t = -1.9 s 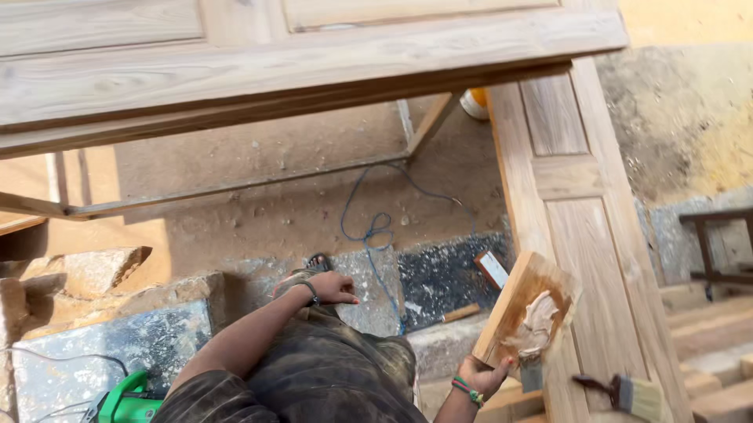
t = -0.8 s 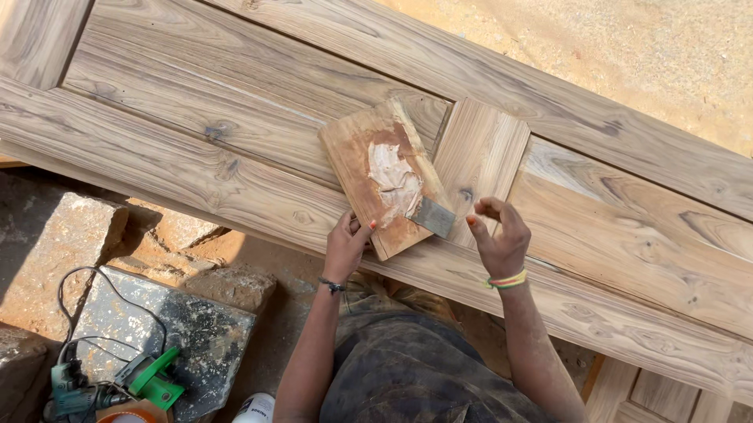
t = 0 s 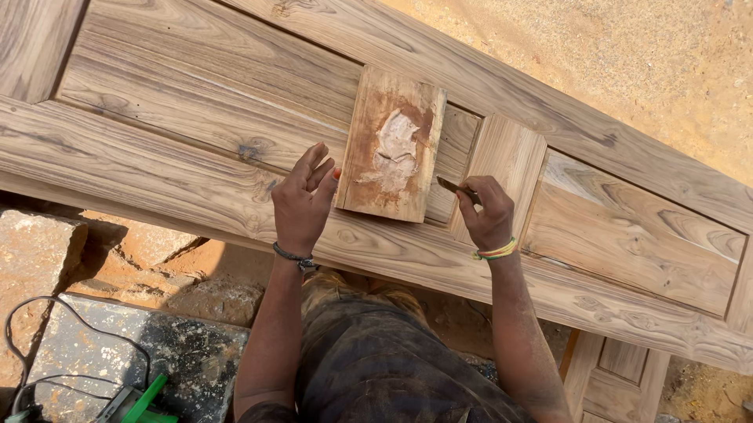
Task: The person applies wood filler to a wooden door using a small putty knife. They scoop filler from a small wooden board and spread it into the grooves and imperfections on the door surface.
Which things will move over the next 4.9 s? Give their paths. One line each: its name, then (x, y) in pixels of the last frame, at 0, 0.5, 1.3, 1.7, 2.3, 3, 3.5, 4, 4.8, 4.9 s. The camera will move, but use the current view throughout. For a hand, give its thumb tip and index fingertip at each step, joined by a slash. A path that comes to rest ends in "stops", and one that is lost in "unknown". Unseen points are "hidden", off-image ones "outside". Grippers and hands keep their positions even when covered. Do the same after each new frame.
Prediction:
small metal putty knife: (454, 188) (397, 151) (392, 181) (428, 170) (399, 190) (500, 223) (502, 221) (525, 203) (522, 211) (509, 231)
left hand: (338, 175)/(317, 146) (358, 222)/(331, 169) (361, 221)/(345, 168) (363, 221)/(348, 167) (371, 221)/(357, 168) (371, 223)/(356, 174) (374, 221)/(358, 177) (378, 222)/(355, 186) (366, 208)/(351, 178) (366, 212)/(349, 184)
right hand: (458, 191)/(465, 185) (408, 165)/(398, 161) (401, 196)/(386, 182) (439, 183)/(429, 170) (410, 197)/(400, 193) (505, 235)/(500, 219) (503, 236)/(497, 217) (529, 209)/(525, 202) (528, 227)/(521, 212) (515, 245)/(505, 228)

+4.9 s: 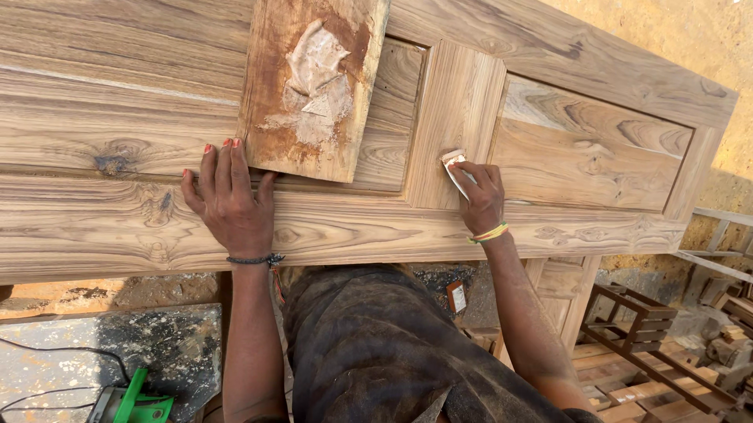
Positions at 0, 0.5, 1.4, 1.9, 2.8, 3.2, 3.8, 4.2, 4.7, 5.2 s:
small metal putty knife: (455, 168) (438, 154) (466, 163) (477, 132) (430, 163) (419, 153) (443, 106) (419, 142) (430, 174) (401, 195)
left hand: (274, 175)/(237, 147) (273, 158)/(235, 120) (256, 157)/(212, 131) (267, 143)/(223, 112) (256, 141)/(206, 95) (250, 143)/(193, 99) (252, 141)/(197, 91) (255, 136)/(199, 86) (255, 140)/(199, 90) (259, 148)/(205, 99)
right hand: (463, 183)/(451, 166) (463, 157)/(440, 152) (485, 166)/(469, 166) (485, 138)/(471, 132) (442, 170)/(434, 160) (424, 168)/(415, 147) (454, 110)/(454, 98) (428, 152)/(422, 137) (431, 182)/(428, 159) (403, 210)/(400, 183)

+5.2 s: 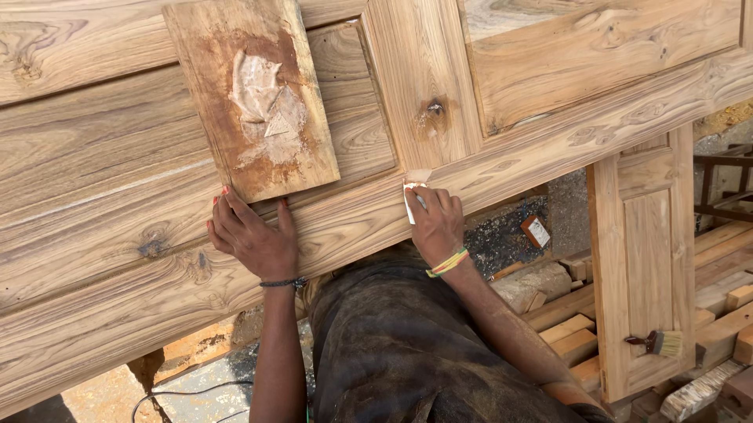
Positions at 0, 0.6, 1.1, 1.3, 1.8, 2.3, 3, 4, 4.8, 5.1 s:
small metal putty knife: (413, 199) (417, 187) (433, 197) (438, 181) (461, 195) (506, 177) (407, 192) (445, 185) (427, 178) (401, 208)
left hand: (281, 202)/(225, 187) (281, 202)/(225, 189) (284, 201)/(230, 185) (288, 206)/(234, 192) (286, 202)/(231, 184) (286, 210)/(228, 194) (290, 211)/(231, 197) stops
right hand: (420, 211)/(408, 189) (429, 194)/(412, 181) (447, 206)/(426, 195) (451, 191)/(436, 179) (472, 198)/(453, 190) (508, 187)/(504, 171) (410, 204)/(411, 190) (444, 196)/(448, 182) (429, 188)/(432, 179) (407, 217)/(405, 204)

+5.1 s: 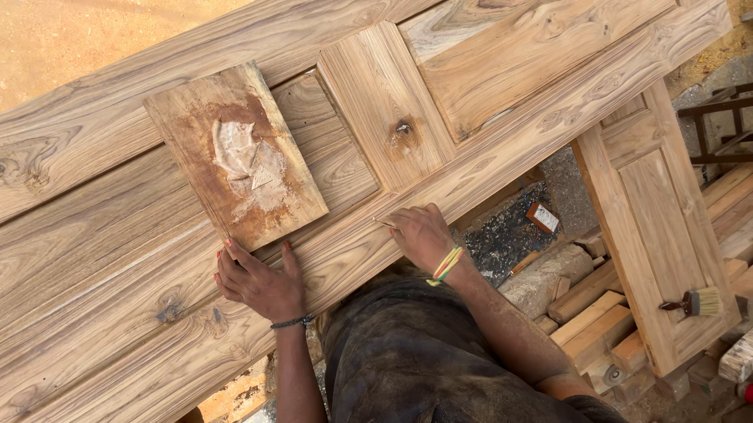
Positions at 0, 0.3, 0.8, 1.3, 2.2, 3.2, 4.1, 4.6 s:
small metal putty knife: (385, 223) (454, 181) (456, 175) (470, 160) (458, 186) (457, 144) (464, 206) (269, 193)
left hand: (285, 245)/(226, 241) (284, 248)/(227, 242) (281, 249)/(224, 247) (283, 249)/(226, 246) (282, 247)/(226, 243) (287, 248)/(231, 248) (295, 233)/(236, 227) (280, 244)/(228, 236)
right hand: (392, 230)/(388, 219) (459, 183)/(448, 172) (467, 181)/(453, 169) (474, 166)/(471, 153) (461, 193)/(454, 178) (473, 153)/(455, 144) (466, 209)/(460, 198) (288, 190)/(260, 190)

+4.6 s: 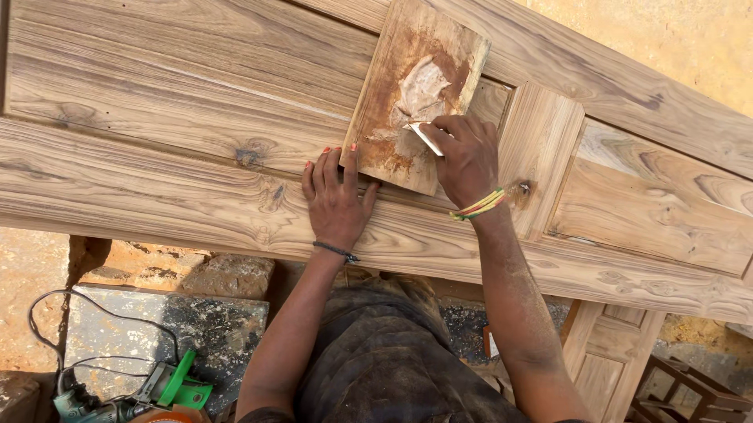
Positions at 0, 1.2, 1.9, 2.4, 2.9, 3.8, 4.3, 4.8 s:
small metal putty knife: (424, 136) (573, 266) (561, 269) (515, 270) (573, 255) (514, 277) (580, 306) (533, 266)
left hand: (374, 185)/(350, 147) (369, 192)/(352, 158) (372, 195)/(358, 163) (370, 198)/(354, 163) (378, 195)/(360, 162) (380, 194)/(359, 159) (367, 211)/(336, 178) (373, 206)/(361, 176)
right hand: (440, 145)/(422, 129) (575, 272)/(578, 260) (570, 281)/(560, 266) (520, 277)/(517, 262) (574, 261)/(576, 254) (518, 283)/(514, 274) (585, 313)/(585, 300) (536, 276)/(537, 258)

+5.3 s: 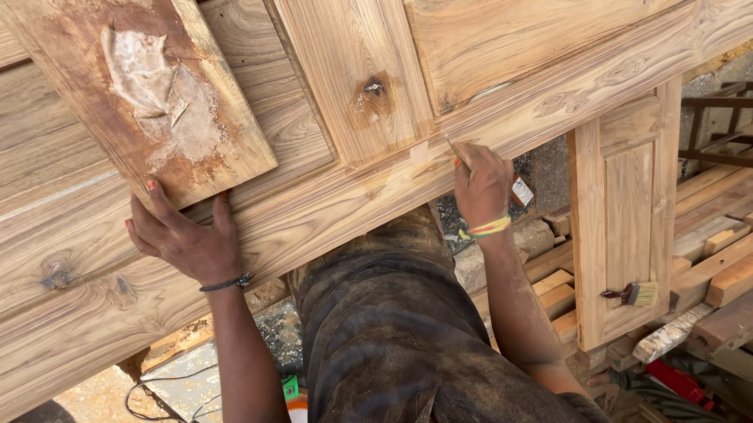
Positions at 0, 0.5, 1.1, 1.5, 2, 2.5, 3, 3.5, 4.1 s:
small metal putty knife: (456, 154) (395, 159) (529, 97) (495, 8) outside outside outside outside outside
left hand: (223, 197)/(153, 189) (229, 185)/(152, 178) (231, 187)/(165, 169) (206, 200)/(132, 190) outside outside (28, 149)/outside (18, 121)/(43, 158) (2, 132)/(38, 151)
right hand: (458, 161)/(457, 146) (398, 172)/(397, 153) (536, 98)/(530, 81) (498, 8)/outside outside outside outside outside outside

